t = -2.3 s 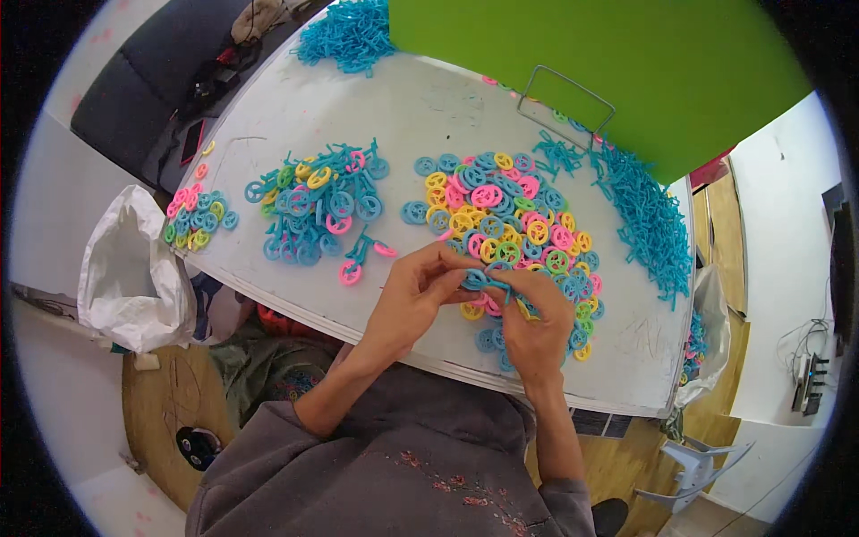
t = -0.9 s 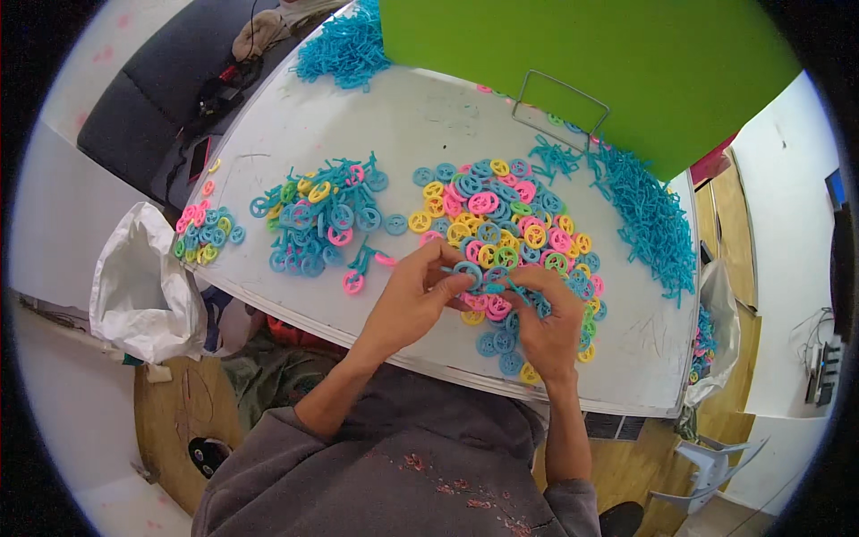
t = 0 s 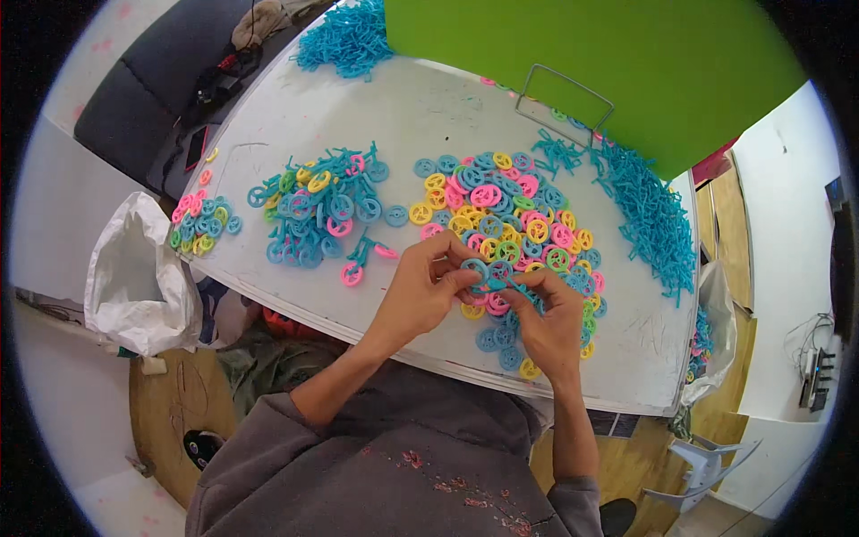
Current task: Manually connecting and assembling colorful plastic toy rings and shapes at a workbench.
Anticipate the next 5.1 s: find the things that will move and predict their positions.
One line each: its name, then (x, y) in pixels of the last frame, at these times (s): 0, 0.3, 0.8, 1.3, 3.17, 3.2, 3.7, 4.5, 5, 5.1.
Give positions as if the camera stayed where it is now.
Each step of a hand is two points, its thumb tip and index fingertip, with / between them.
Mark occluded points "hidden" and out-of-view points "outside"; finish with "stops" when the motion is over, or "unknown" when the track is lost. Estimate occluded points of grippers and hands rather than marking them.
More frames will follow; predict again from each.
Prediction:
teal toy bicycle frame: (510, 286) (507, 285) (515, 271) (517, 270) hidden hidden hidden hidden hidden hidden
blue plastic wheel: (474, 273) (476, 274) (489, 270) (491, 268) hidden hidden hidden hidden hidden hidden
teal toy bicycle frame: hidden hidden hidden hidden (559, 161) (559, 161) (574, 168) (564, 229) (502, 266) (510, 272)
left hand: (469, 274)/(474, 260) (460, 267)/(472, 257) (465, 268)/(490, 255) (465, 262)/(481, 256) (271, 178)/(263, 155) (274, 181)/(267, 159) (368, 216)/(376, 199) (493, 253)/(490, 201) (491, 271)/(489, 248) (491, 279)/(494, 256)
right hand: (505, 294)/(510, 283) (505, 294)/(508, 284) (509, 281)/(512, 276) (512, 271)/(509, 271) (553, 169)/(562, 160) (555, 169)/(563, 161) (569, 174)/(578, 170) (556, 241)/(573, 230) (501, 293)/(512, 264) (504, 292)/(517, 264)

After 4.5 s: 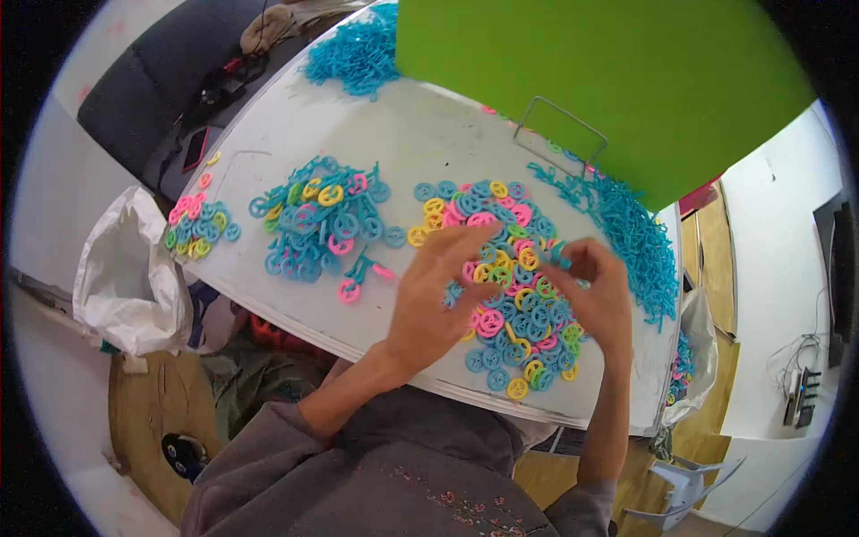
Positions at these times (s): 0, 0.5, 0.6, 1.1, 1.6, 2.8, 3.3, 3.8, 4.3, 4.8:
teal toy bicycle frame: (557, 258) (498, 291) (505, 297) (520, 297) (502, 311) (514, 292) (501, 304) (552, 294) (534, 297) (514, 304)
blue plastic wheel: (395, 236) (395, 236) (395, 236) (401, 239) (461, 290) (489, 287) (469, 298) (488, 305) (507, 311) (526, 318)
blue plastic wheel: hidden hidden hidden hidden hidden hidden hidden hidden (450, 265) (483, 298)
left hand: (491, 279)/(492, 229) (488, 295)/(488, 274) (487, 303)/(491, 281) (393, 235)/(399, 215) (460, 293)/(464, 278) (461, 290)/(485, 274) (467, 306)/(480, 292) (432, 255)/(433, 239) (450, 276)/(448, 258) (482, 290)/(484, 288)
right hand: (549, 269)/(565, 259) (495, 316)/(507, 289) (498, 315)/(511, 290) (506, 307)/(514, 290) (492, 318)/(494, 300) (502, 295)/(499, 291) (498, 308)/(503, 296) (554, 293)/(545, 274) (533, 291)/(521, 292) (498, 308)/(507, 284)

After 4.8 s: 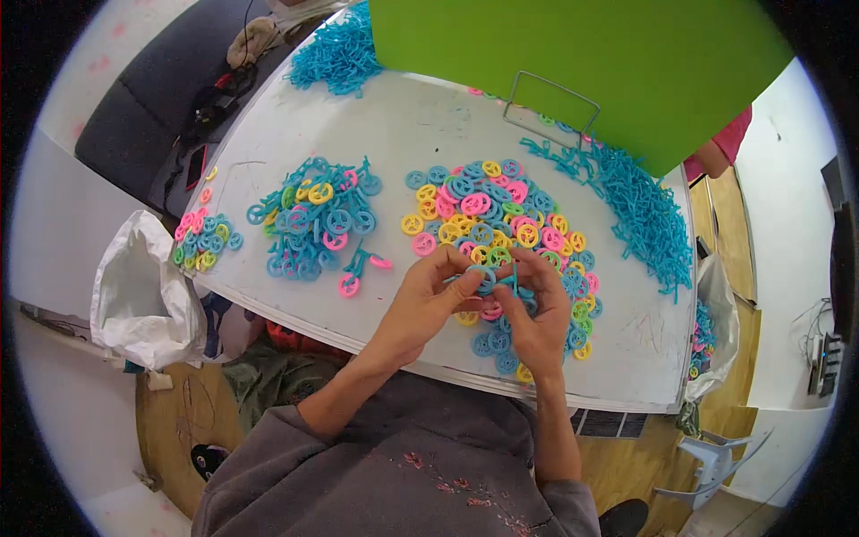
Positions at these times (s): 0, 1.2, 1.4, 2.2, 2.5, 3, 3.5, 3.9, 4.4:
teal toy bicycle frame: (513, 283) (505, 276) (498, 275) (504, 267) (503, 267) (502, 265) (480, 271) (307, 205) hidden
blue plastic wheel: (526, 297) hidden hidden (491, 307) (487, 308) (485, 305) (480, 306) hidden hidden
blue plastic wheel: (479, 279) (468, 266) (467, 267) (480, 264) (478, 260) (478, 256) (460, 260) (299, 189) hidden
left hand: (476, 271)/(480, 269) (464, 260)/(470, 262) (465, 264)/(465, 264) (468, 260)/(475, 248) (466, 259)/(473, 248) (466, 256)/(469, 250) (453, 246)/(461, 240) (286, 178)/(299, 176) (275, 202)/(274, 190)
right hand: (496, 288)/(503, 263) (493, 279)/(500, 281) (491, 280)/(497, 283) (497, 272)/(495, 263) (492, 270)/(493, 261) (495, 269)/(498, 258) (497, 286)/(499, 249) (562, 214)/(563, 203) (581, 162)/(588, 156)

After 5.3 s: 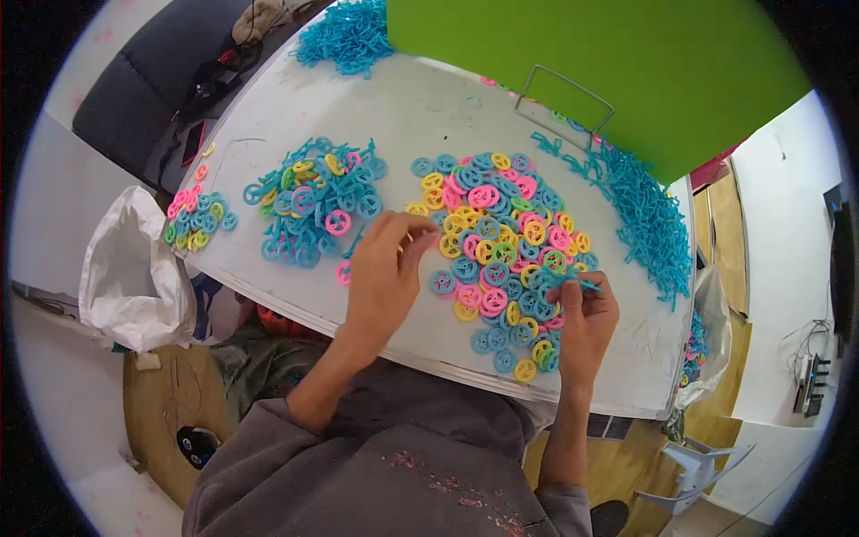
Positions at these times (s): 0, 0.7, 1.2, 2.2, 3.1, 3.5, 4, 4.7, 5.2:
teal toy bicycle frame: (574, 279) (525, 299) (515, 304) (527, 284) (559, 269) (548, 283) (523, 293) (517, 290) (521, 275)
blue plastic wheel: (442, 282) (485, 279) (483, 284) (497, 281) (536, 307) hidden hidden hidden hidden
blue plastic wheel: hidden hidden hidden hidden (441, 280) (460, 272) (486, 279) (495, 277) (496, 271)
left hand: (438, 248)/(433, 230) (470, 272)/(481, 264) (467, 277)/(476, 269) (475, 275)/(489, 269) (435, 277)/(438, 253) (456, 280)/(454, 262) (481, 278)/(481, 269) (486, 274)/(494, 261) (483, 270)/(492, 256)
right hand: (560, 283)/(567, 271) (518, 303)/(519, 289) (510, 312)/(507, 295) (513, 286)/(509, 284) (558, 274)/(558, 259) (534, 278)/(543, 267) (504, 297)/(514, 286) (508, 293)/(512, 277) (508, 285)/(512, 275)

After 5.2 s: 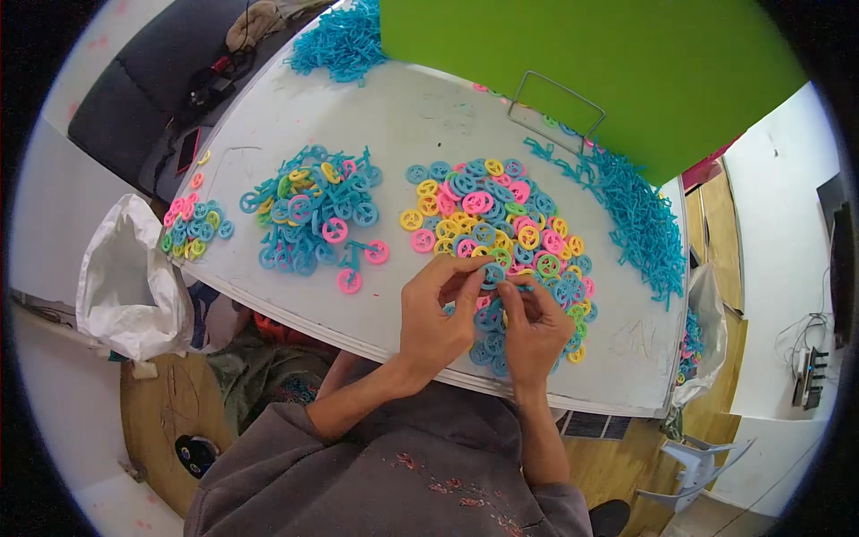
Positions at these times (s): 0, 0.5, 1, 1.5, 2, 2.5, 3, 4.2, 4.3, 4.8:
teal toy bicycle frame: (517, 279) (488, 297) (382, 205) (313, 158) hidden hidden hidden hidden hidden hidden
blue plastic wheel: (491, 275) (472, 276) (359, 194) (293, 169) hidden hidden hidden hidden hidden hidden
teal toy bicycle frame: hidden (564, 166) (564, 166) (566, 164) (556, 236) (559, 312) (527, 327) (529, 312) (530, 310) (530, 302)
pink plastic wheel: hidden hidden hidden hidden hidden hidden (474, 309) (495, 305) stops
left hand: (479, 275)/(487, 261) (466, 265)/(479, 260) (357, 204)/(363, 181) (287, 171)/(288, 160) (526, 258)/(536, 224) (466, 284)/(465, 264) (475, 311)/(469, 298) (477, 297)/(489, 296) (481, 296)/(492, 295) (494, 311)/(498, 295)
right hand: (504, 289)/(507, 279) (497, 304)/(500, 281) (527, 260)/(523, 234) (567, 173)/(573, 167) (574, 231)/(564, 228) (541, 311)/(557, 304) (530, 333)/(525, 320) (514, 313)/(514, 311) (517, 309)/(512, 311) (514, 317)/(523, 299)

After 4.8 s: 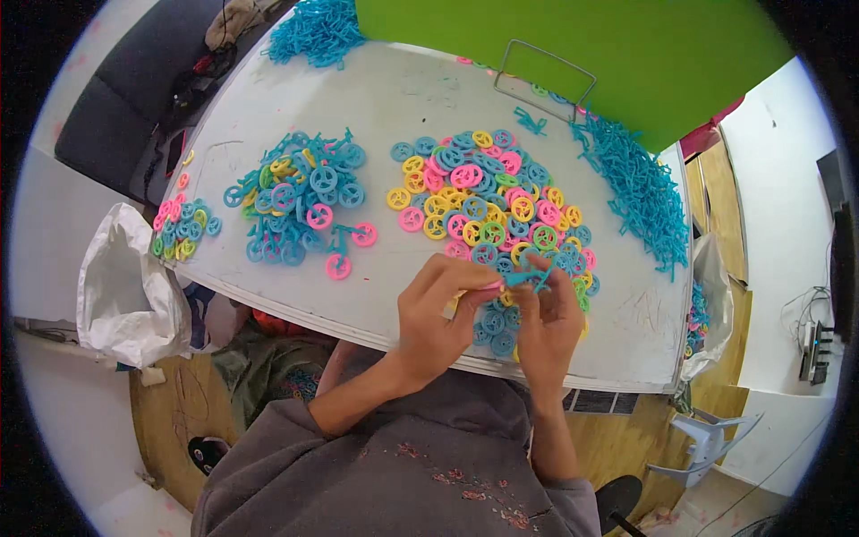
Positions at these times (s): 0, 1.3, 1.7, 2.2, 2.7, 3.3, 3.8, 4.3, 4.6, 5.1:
teal toy bicycle frame: (526, 278) (514, 289) (511, 274) (509, 265) (513, 269) (501, 274) (501, 266) (450, 260) (267, 171) hidden
pink plastic wheel: (490, 286) hidden hidden hidden (491, 305) (478, 303) (480, 299) (452, 287) (287, 183) (282, 176)
pink plastic wheel: hidden (485, 272) (478, 270) (480, 264) (486, 263) (478, 260) (477, 255) (425, 237) hidden hidden
teal toy bicycle frame: (530, 122) (530, 122) (530, 122) (530, 122) (530, 122) (530, 122) (530, 122) (530, 122) (530, 122) (541, 148)
left hand: (489, 289)/(492, 272) (487, 268)/(488, 269) (480, 269)/(481, 262) (481, 263)/(479, 250) (478, 260)/(482, 247) (467, 254)/(471, 244) (463, 250)/(466, 247) (433, 236)/(431, 218) (245, 150)/(248, 146) (410, 201)/(401, 152)
right hand: (512, 294)/(520, 274) (507, 294)/(511, 271) (503, 284)/(515, 264) (492, 279)/(498, 265) (497, 276)/(505, 270) (492, 276)/(496, 270) (491, 270)/(501, 261) (485, 285)/(484, 262) (576, 157)/(580, 149) (563, 159)/(563, 152)

